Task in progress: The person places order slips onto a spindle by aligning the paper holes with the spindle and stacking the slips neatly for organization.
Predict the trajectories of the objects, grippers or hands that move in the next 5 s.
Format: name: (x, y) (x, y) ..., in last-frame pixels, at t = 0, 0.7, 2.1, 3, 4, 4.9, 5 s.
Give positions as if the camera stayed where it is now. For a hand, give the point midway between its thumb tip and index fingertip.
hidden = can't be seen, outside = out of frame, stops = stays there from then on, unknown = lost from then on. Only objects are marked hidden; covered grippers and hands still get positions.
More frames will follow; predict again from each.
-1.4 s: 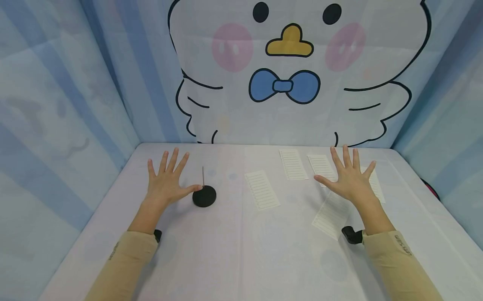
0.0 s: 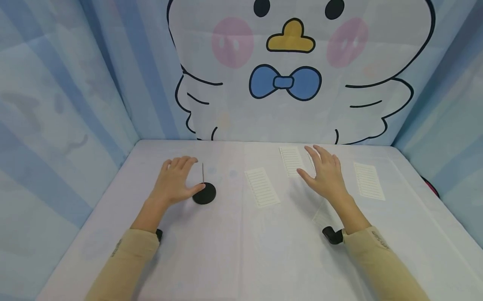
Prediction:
left hand: (203, 172) (202, 189) unknown
right hand: (303, 159) (274, 160) (262, 169) (261, 169) (259, 170) (261, 166) (261, 165)

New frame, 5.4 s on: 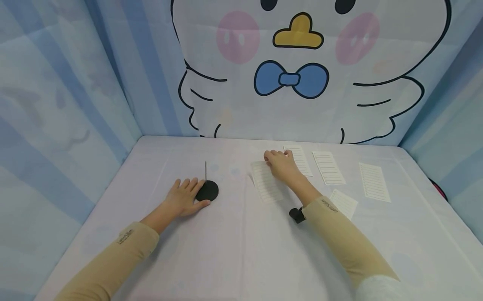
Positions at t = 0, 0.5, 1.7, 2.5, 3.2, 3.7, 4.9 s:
white lined order slip: (267, 182) (270, 178) (241, 185) (228, 188) (225, 174) stops
right hand: (268, 163) (275, 157) (242, 157) (225, 160) (235, 170) (243, 175) (241, 176)

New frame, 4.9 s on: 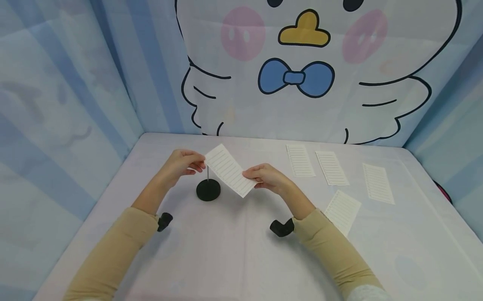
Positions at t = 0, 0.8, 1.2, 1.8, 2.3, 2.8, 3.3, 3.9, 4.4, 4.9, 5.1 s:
white lined order slip: (230, 170) (230, 168) (228, 169) (230, 183) (230, 192) (230, 194) stops
left hand: (207, 159) (207, 156) (206, 158) (207, 174) (208, 182) stops
right hand: (244, 175) (244, 173) (241, 175) (244, 186) (245, 193) (246, 195) (246, 196) (256, 190) (292, 193) (337, 190) (345, 194)

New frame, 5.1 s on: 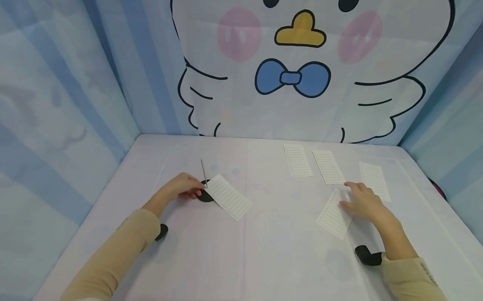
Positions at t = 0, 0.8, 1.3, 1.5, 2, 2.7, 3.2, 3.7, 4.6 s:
white lined order slip: (336, 214) (338, 213) (338, 213) (338, 213) (336, 213) (334, 210) (322, 196) (296, 184) (251, 174)
left hand: (206, 187) (206, 187) (207, 187) (206, 187) (206, 187) (206, 187) (206, 187) (206, 186) (197, 144)
right hand: (342, 193) (349, 201) (350, 203) (350, 203) (350, 200) (349, 188) (339, 178) (311, 165) (259, 153)

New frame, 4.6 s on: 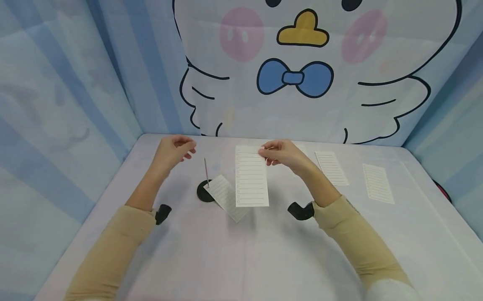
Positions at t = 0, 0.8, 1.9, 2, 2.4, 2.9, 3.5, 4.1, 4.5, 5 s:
white lined order slip: (251, 176) (234, 189) (226, 166) (226, 167) (228, 170) (228, 172) (228, 171) (228, 170) (228, 171) (230, 183)
left hand: (199, 144) (219, 161) (203, 151) (203, 153) (204, 156) (205, 158) (205, 157) (206, 157) (207, 159) (208, 173)
right hand: (261, 153) (239, 160) (241, 172) (242, 173) (243, 175) (242, 178) (240, 177) (241, 177) (240, 179) (244, 187)

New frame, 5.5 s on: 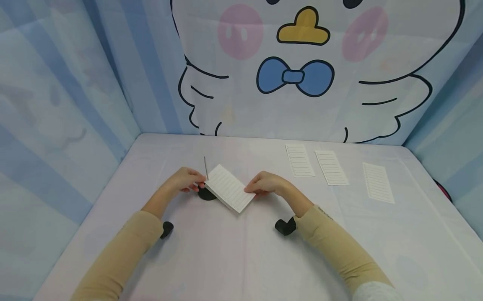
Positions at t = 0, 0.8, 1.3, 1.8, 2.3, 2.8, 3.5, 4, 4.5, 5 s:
right hand: (247, 192) (248, 195) (248, 195) (251, 195) (265, 172) (288, 153) (301, 148) stops

